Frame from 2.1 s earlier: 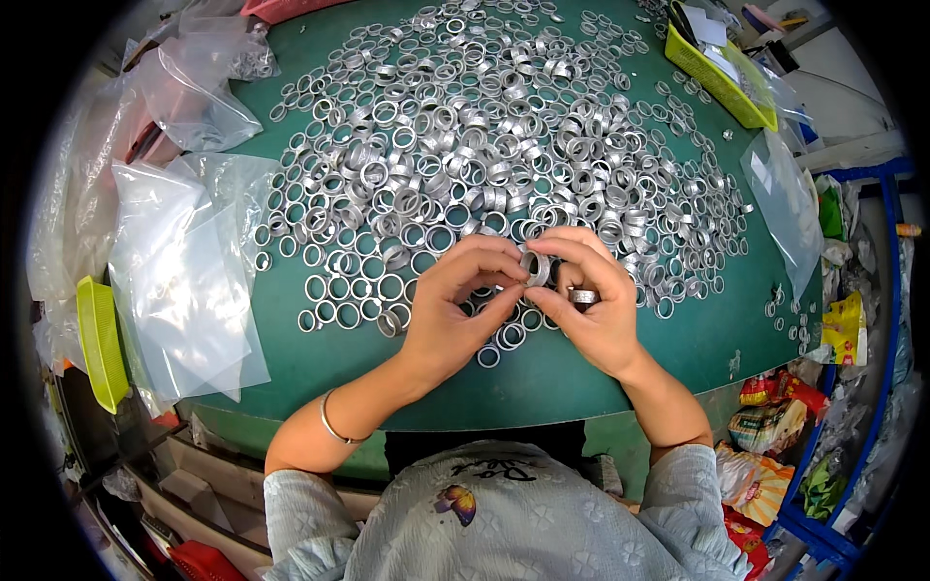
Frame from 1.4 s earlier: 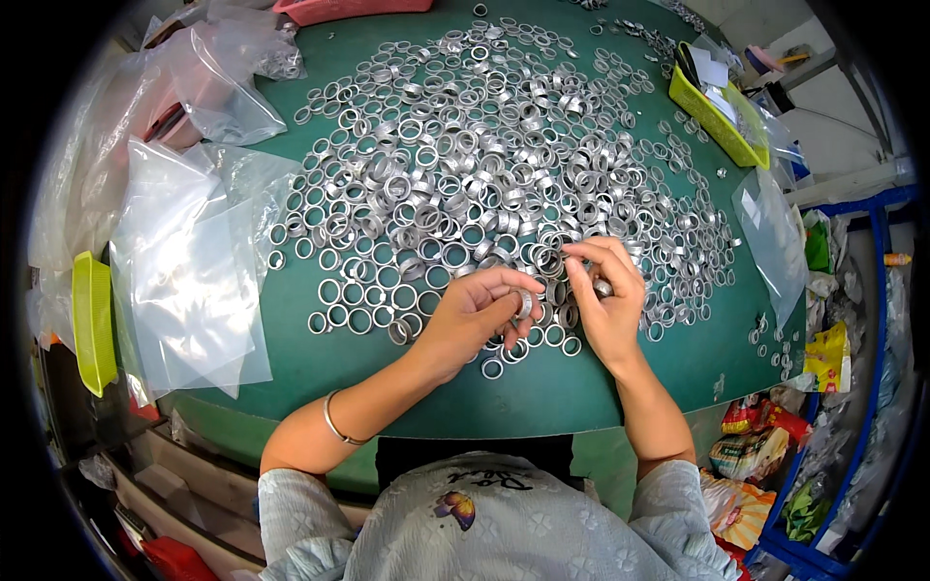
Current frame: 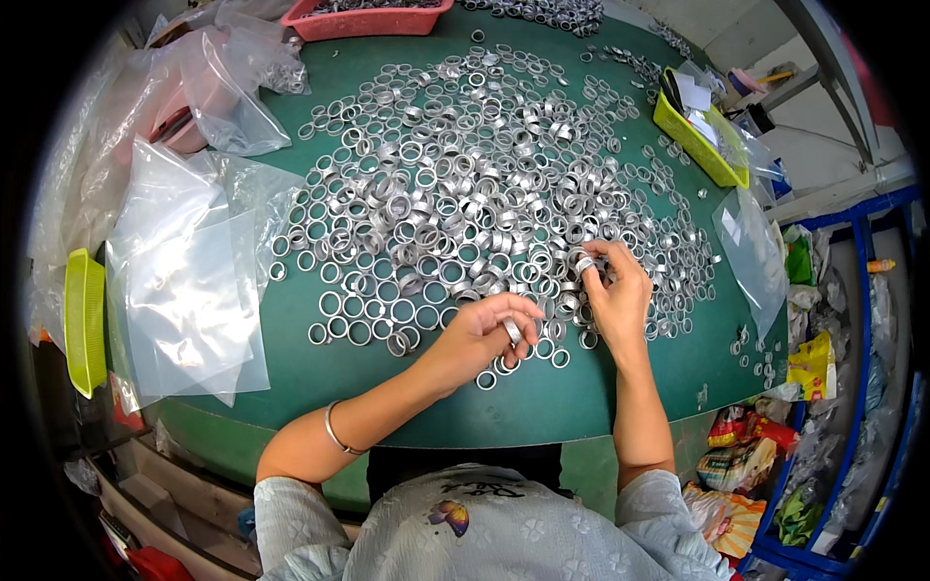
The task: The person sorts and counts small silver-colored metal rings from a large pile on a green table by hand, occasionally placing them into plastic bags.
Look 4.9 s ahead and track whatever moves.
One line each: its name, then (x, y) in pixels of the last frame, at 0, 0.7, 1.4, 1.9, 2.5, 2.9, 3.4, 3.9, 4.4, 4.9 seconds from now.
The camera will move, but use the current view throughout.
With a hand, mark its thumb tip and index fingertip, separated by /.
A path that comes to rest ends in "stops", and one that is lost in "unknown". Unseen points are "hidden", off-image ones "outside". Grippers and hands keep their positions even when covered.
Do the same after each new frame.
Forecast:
bunch of silver metal rings: (513, 333) (529, 337) (522, 304) (515, 313) (512, 370) (498, 351) (500, 347) (502, 361) (509, 390) (518, 371)
silver metal ring: (584, 264) (574, 277) (561, 294) (550, 292) (585, 285) (560, 293) (541, 312) hidden hidden hidden
silver metal ring: hidden hidden hidden hidden hidden hidden hidden hidden (504, 265) (557, 304)
left hand: (514, 337)/(541, 318) (533, 351)/(554, 332) (532, 322)/(540, 289) (532, 330)/(527, 260) (542, 352)/(562, 349) (535, 330)/(550, 319) (518, 308)/(539, 331) (523, 306)/(545, 353) (549, 348)/(555, 388) (537, 337)/(560, 321)
right hand: (593, 266)/(591, 246) (560, 268)/(560, 251) (564, 292)/(556, 279) (551, 291)/(542, 280) (605, 283)/(576, 240) (549, 308)/(537, 266) (531, 329)/(531, 288) (542, 344)/(531, 310) (510, 279)/(522, 272) (567, 312)/(568, 309)

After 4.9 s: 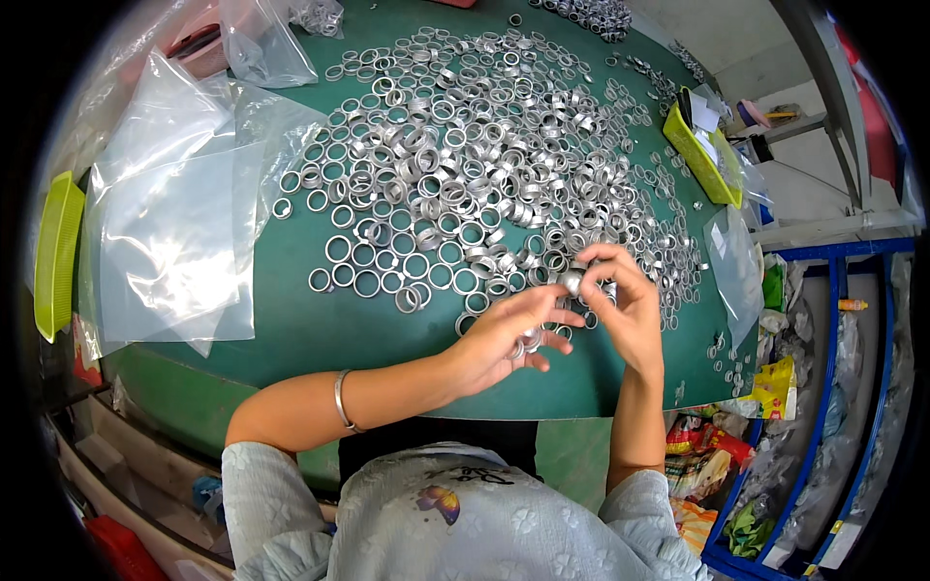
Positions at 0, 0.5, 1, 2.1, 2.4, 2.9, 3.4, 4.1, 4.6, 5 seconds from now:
bunch of silver metal rings: (527, 341) (528, 344) (532, 348) (525, 337) (518, 326) (513, 314) (515, 312) (520, 331) (523, 319) (513, 304)
silver metal ring: (573, 279) (541, 342) hidden hidden hidden hidden hidden hidden hidden hidden
silver metal ring: hidden (535, 250) (539, 227) (574, 255) (556, 282) (541, 270) (537, 272) hidden hidden hidden
silver metal ring: hidden hidden hidden (591, 263) (568, 289) (576, 274) (569, 299) (550, 299) (592, 261) (570, 280)
left hand: (554, 307)/(570, 297) (548, 298)/(553, 341) (554, 298)/(582, 313) (550, 290)/(565, 309) (536, 269)/(551, 297) (518, 251)/(551, 293) (509, 252)/(560, 284) (537, 282)/(558, 297) (548, 299)/(554, 290) (540, 289)/(548, 276)
right hand: (582, 287)/(582, 285) (544, 267)/(550, 250) (545, 240)/(546, 233) (602, 258)/(574, 263) (575, 287)/(555, 278) (572, 290)/(573, 265) (561, 324)/(568, 299) (537, 318)/(534, 277) (618, 257)/(579, 245) (595, 275)/(567, 269)

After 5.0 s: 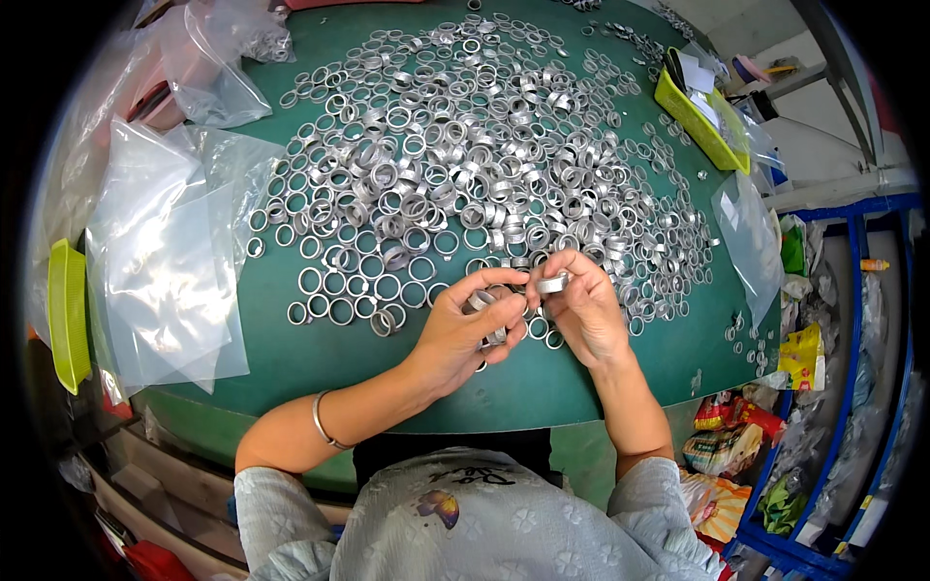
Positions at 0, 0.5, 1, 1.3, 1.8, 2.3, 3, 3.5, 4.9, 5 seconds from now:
bunch of silver metal rings: (490, 317) (492, 321) (513, 377) (512, 377) (516, 399) (517, 364) (495, 329) (488, 319) (488, 312) (487, 307)
silver metal ring: hidden hidden hidden hidden hidden (510, 226) (526, 295) (486, 278) (481, 275) (474, 269)
silver metal ring: hidden hidden hidden hidden hidden hidden (532, 262) (541, 272) (506, 282) (503, 275)
silver metal ring: hidden hidden hidden hidden hidden (524, 216) (563, 262) (574, 274) stops
left hand: (516, 298)/(526, 282) (522, 305)/(533, 290) (541, 333)/(537, 373) (549, 341)/(542, 374) (569, 367)/(536, 408) (545, 308)/(542, 362) (505, 286)/(540, 287) (506, 282)/(519, 273) (495, 270)/(511, 256) (489, 262)/(500, 243)
right hand: (575, 277)/(547, 272) (526, 312)/(538, 299) (613, 223)/(623, 212) (481, 247)/(476, 209) (476, 244)/(470, 224) (509, 239)/(510, 226) (555, 288)/(545, 273) (572, 298)/(556, 288) (550, 299)/(540, 286) (559, 294)/(545, 284)

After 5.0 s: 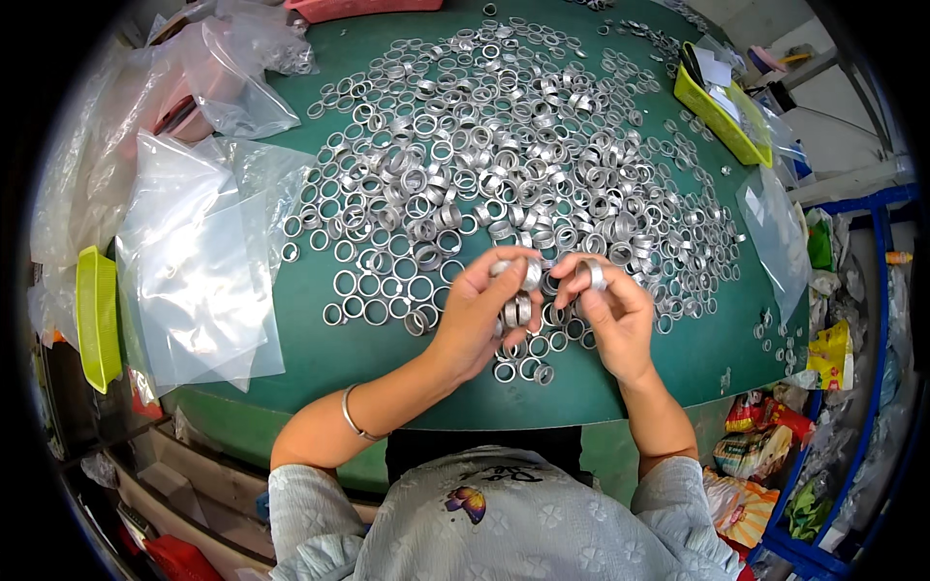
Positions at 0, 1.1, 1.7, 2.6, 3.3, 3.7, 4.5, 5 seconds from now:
bunch of silver metal rings: (516, 306) (509, 309) (527, 347) (432, 352) (425, 366) (421, 366) (422, 364) (439, 395)
silver metal ring: (593, 275) (534, 291) hidden hidden hidden hidden hidden hidden
silver metal ring: hidden hidden hidden hidden hidden hidden (408, 259) (359, 262)
left hand: (517, 263)/(527, 244) (513, 272)/(550, 268) (556, 316)/(560, 314) (449, 343)/(467, 333) (444, 340)/(460, 345) (443, 340)/(453, 356) (443, 337)/(455, 350) (464, 382)/(474, 393)
right hand: (584, 292)/(572, 282) (554, 310)/(561, 270) (558, 263)/(549, 244) (453, 234)/(447, 220) (472, 210)/(468, 194) (450, 217)/(455, 210) (414, 260)/(401, 232) (363, 276)/(347, 256)

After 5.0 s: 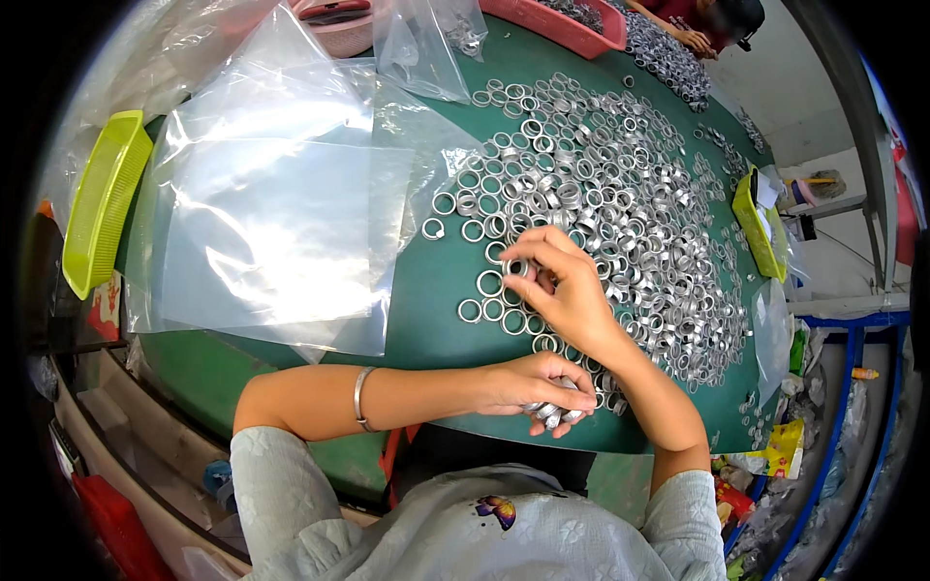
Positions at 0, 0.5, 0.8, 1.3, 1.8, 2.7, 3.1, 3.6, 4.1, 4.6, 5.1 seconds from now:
bunch of silver metal rings: (557, 410) (557, 372) (560, 386) (454, 408) (387, 401) (372, 381) (339, 356) (353, 335) (286, 171) stops
clear plastic bag: (280, 247) (280, 247) (280, 247) (272, 235) (273, 244) (298, 228) (375, 294) (380, 293) (266, 209) (296, 250) (296, 250)
silver metal ring: (519, 269) (613, 306) (612, 278) hidden hidden hidden hidden (408, 347) (531, 375) (605, 389) (666, 414)
left hand: (592, 401)/(587, 411) (577, 330)/(596, 358) (593, 387)/(598, 395) (461, 406)/(481, 417) (368, 398)/(387, 398) (382, 396)/(356, 354) (310, 349)/(323, 325) (317, 345)/(337, 310) (212, 220)/(228, 189) (372, 384)/(356, 336) (510, 389)/(518, 367)
right hand: (516, 283)/(509, 259) (590, 319)/(580, 299) (572, 273)/(573, 271) (364, 325)/(355, 279) (374, 299)/(382, 270) (342, 356)/(357, 346) (339, 401)/(363, 380) (356, 370)/(398, 359) (291, 413)/(298, 397) (591, 406)/(597, 371) (654, 416)/(665, 406)

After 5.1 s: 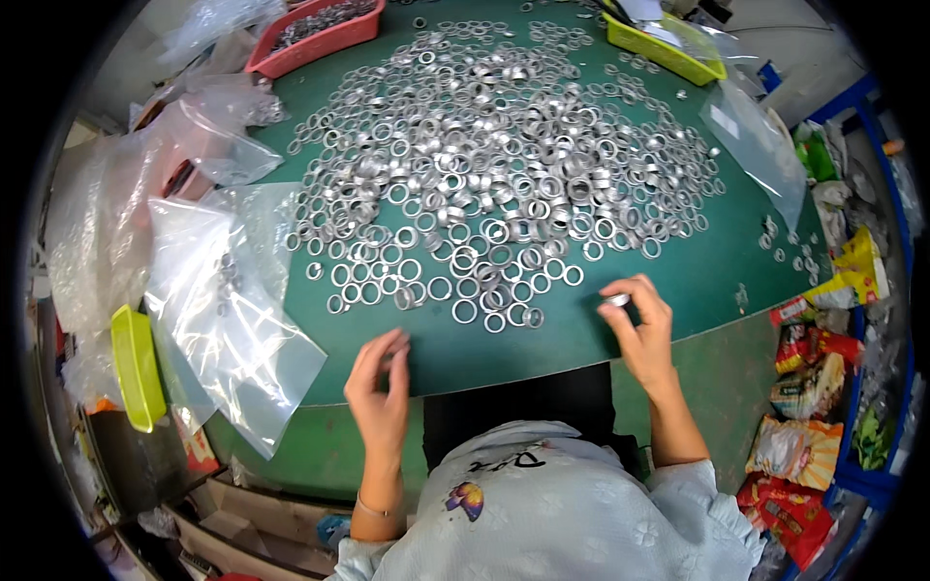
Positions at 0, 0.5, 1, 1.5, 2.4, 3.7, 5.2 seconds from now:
silver metal ring: (618, 301) (602, 312) (559, 318) hidden hidden hidden hidden
silver metal ring: hidden (432, 240) (428, 265) hidden hidden (598, 327) (608, 284)
left hand: (402, 349)/(398, 326) (432, 253)/(427, 243) (425, 280)/(423, 261) (521, 352)/(529, 316) (479, 305)/(487, 284) (606, 341)/(610, 301) (619, 265)/(631, 254)
right hand: (602, 309)/(610, 291) (585, 321)/(593, 301) (545, 330)/(547, 317) (515, 342)/(520, 318) (585, 314)/(588, 289) (688, 254)/(686, 250) (695, 204)/(697, 198)

